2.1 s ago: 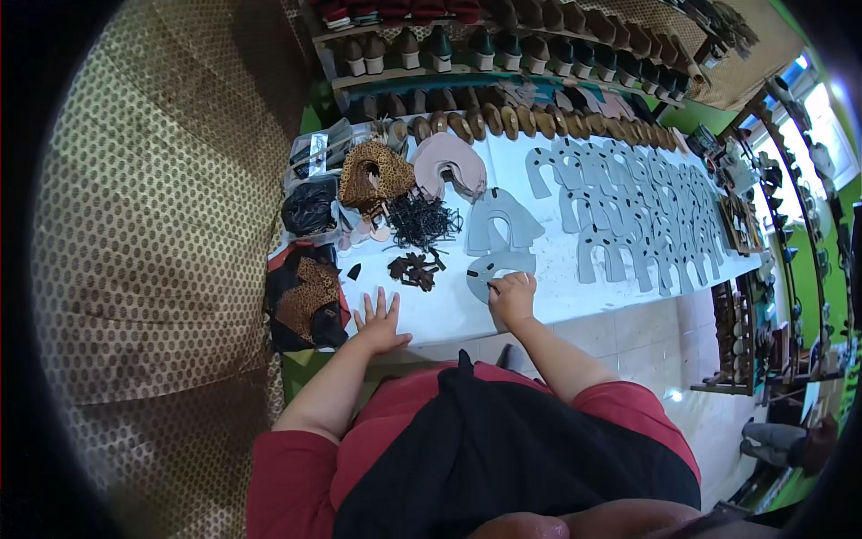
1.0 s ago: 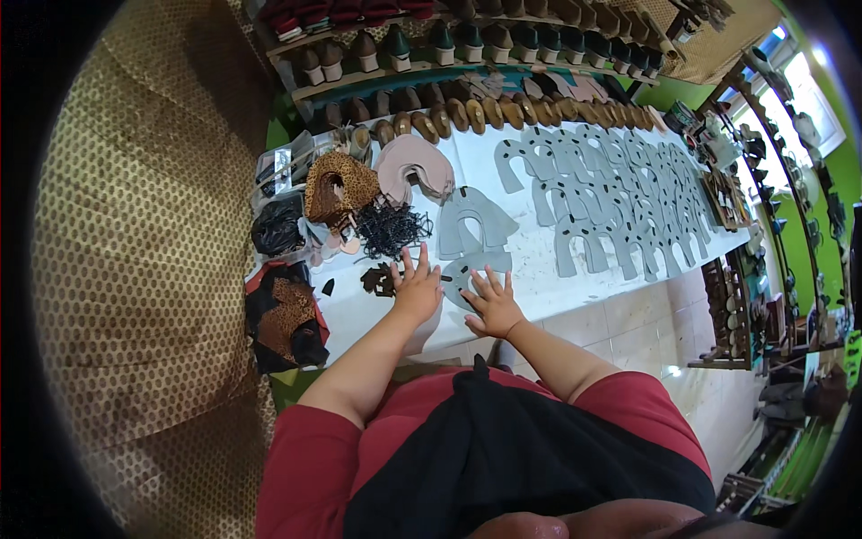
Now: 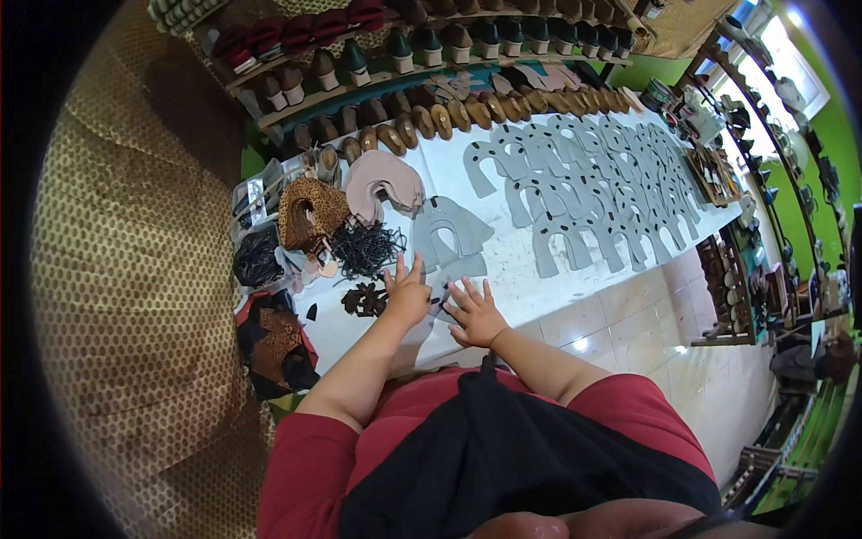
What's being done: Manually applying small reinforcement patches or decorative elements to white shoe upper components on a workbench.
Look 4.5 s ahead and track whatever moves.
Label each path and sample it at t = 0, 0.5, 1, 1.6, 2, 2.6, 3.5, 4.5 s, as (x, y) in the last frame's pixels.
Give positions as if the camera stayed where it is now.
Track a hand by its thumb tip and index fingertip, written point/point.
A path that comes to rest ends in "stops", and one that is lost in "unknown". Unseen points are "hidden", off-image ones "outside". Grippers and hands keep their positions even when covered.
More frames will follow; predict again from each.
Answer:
left hand: (426, 305)/(430, 301) (432, 302)/(431, 301) (424, 282)/(419, 259) (414, 323)/(405, 287) (358, 367)/(337, 340) unknown
right hand: (450, 328)/(448, 307) (450, 329)/(449, 309) (451, 324)/(451, 299) (449, 336)/(441, 305) (443, 316)/(442, 284) (448, 305)/(447, 290) (564, 259)/(566, 224) (585, 268)/(580, 243)

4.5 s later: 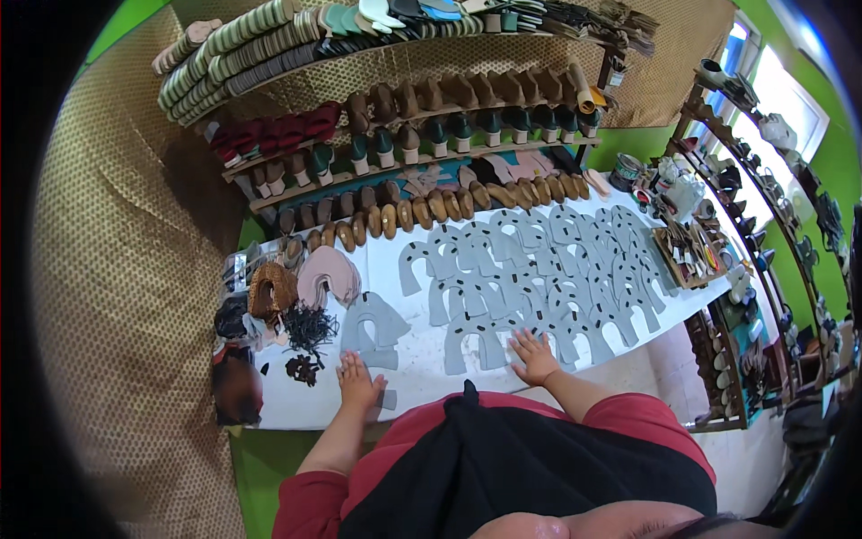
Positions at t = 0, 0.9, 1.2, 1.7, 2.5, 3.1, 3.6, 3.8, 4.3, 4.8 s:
light grey U-shaped shoe upper: (364, 360) (364, 360) (364, 360) (364, 360) (364, 360) (364, 360) (364, 360) (359, 376) (370, 373) (388, 308)
left hand: (382, 378)/(355, 352) (375, 387)/(350, 363) (372, 388)/(347, 364) (366, 396)/(338, 371) (324, 416)/(299, 395) (329, 395)/(312, 383) (328, 396)/(307, 384) (327, 396)/(304, 384) (327, 396)/(304, 385) (324, 405)/(297, 392)

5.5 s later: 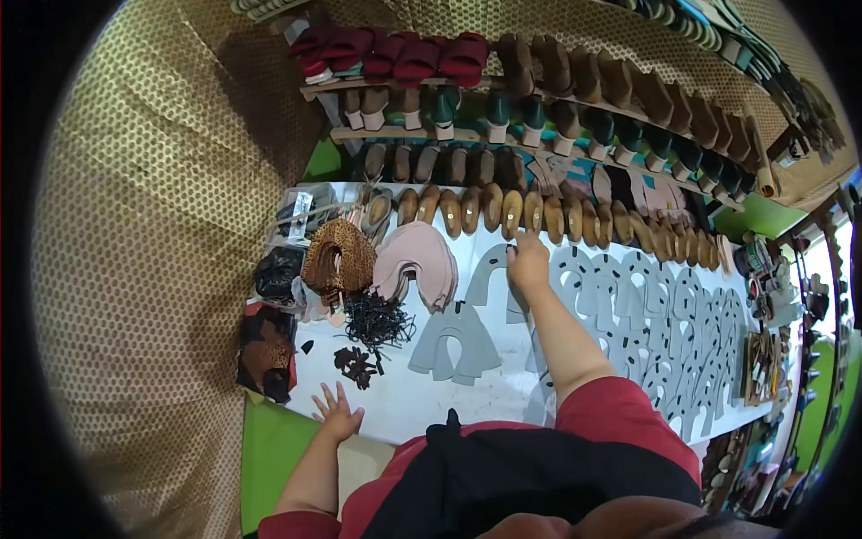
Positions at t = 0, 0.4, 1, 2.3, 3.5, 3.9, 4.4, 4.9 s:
light grey U-shaped shoe upper: (455, 322) (455, 322) (450, 323) (402, 394) (409, 385) stops
small dark patch: hidden hidden hidden hidden (387, 368) (437, 362) (435, 371) (429, 374)
left hand: (366, 413)/(335, 383) (362, 411)/(336, 382) (365, 407)/(339, 378) (376, 417)/(354, 371) unknown
right hand: (505, 252)/(515, 235) (483, 282)/(494, 252) (464, 315)/(468, 307) (409, 381)/(405, 355) (382, 376)/(387, 373) (439, 366)/(439, 365) (440, 376)/(440, 374) (441, 389)/(432, 373)

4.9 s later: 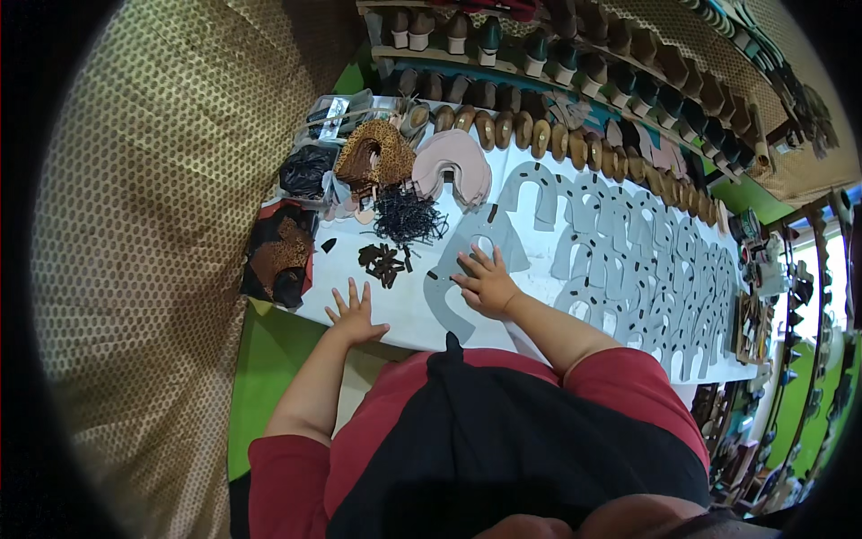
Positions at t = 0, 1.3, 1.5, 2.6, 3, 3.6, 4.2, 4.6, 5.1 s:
left hand: (388, 329)/(365, 283) (445, 283)/(441, 280) (448, 279)/(440, 279) (440, 288)/(429, 288) (442, 290)/(435, 286) (443, 290)/(437, 285) unknown

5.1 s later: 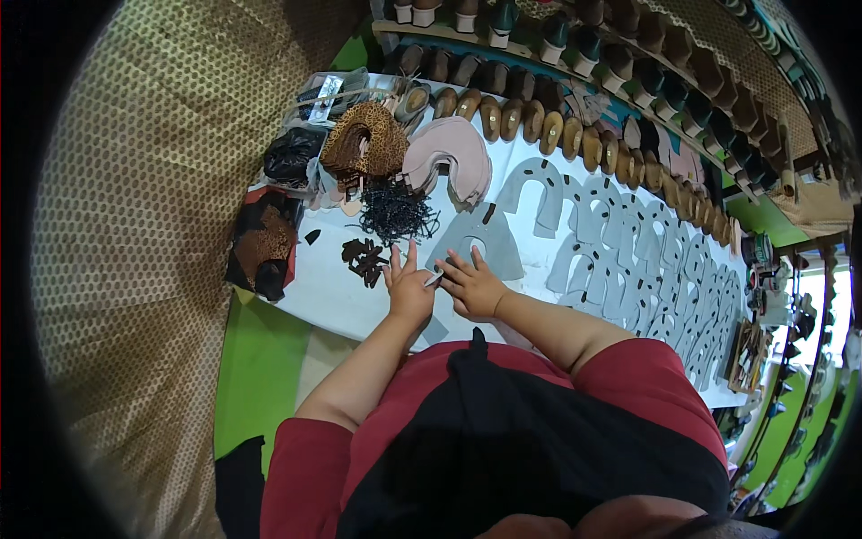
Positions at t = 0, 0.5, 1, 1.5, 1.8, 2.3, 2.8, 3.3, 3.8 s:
light grey U-shaped shoe upper: (434, 282) (432, 292) (434, 292) (439, 297) (441, 297) (436, 291) (433, 296) (428, 298) (425, 313)
left hand: (436, 284)/(433, 283) (432, 283)/(429, 286) (434, 284)/(432, 279) (432, 282)/(431, 282) (431, 279)/(430, 280) (427, 283)/(425, 284) (424, 285)/(421, 285) (419, 282)/(414, 279) (439, 302)/(432, 270)

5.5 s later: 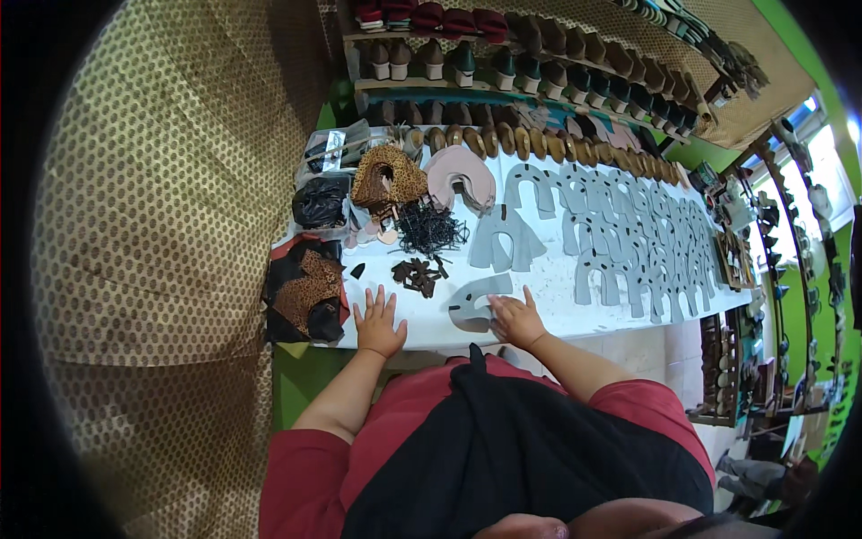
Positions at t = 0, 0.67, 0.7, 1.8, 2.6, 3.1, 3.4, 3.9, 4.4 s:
small dark patch: hidden hidden hidden (439, 282) (478, 317) (470, 318) stops
right hand: (493, 327)/(489, 301) (511, 307)/(514, 298) (511, 308)/(515, 297) (442, 289)/(442, 283) (482, 320)/(483, 315) (473, 323)/(473, 319) (473, 328)/(475, 323) (479, 342)/(473, 319) (477, 343)/(471, 319)

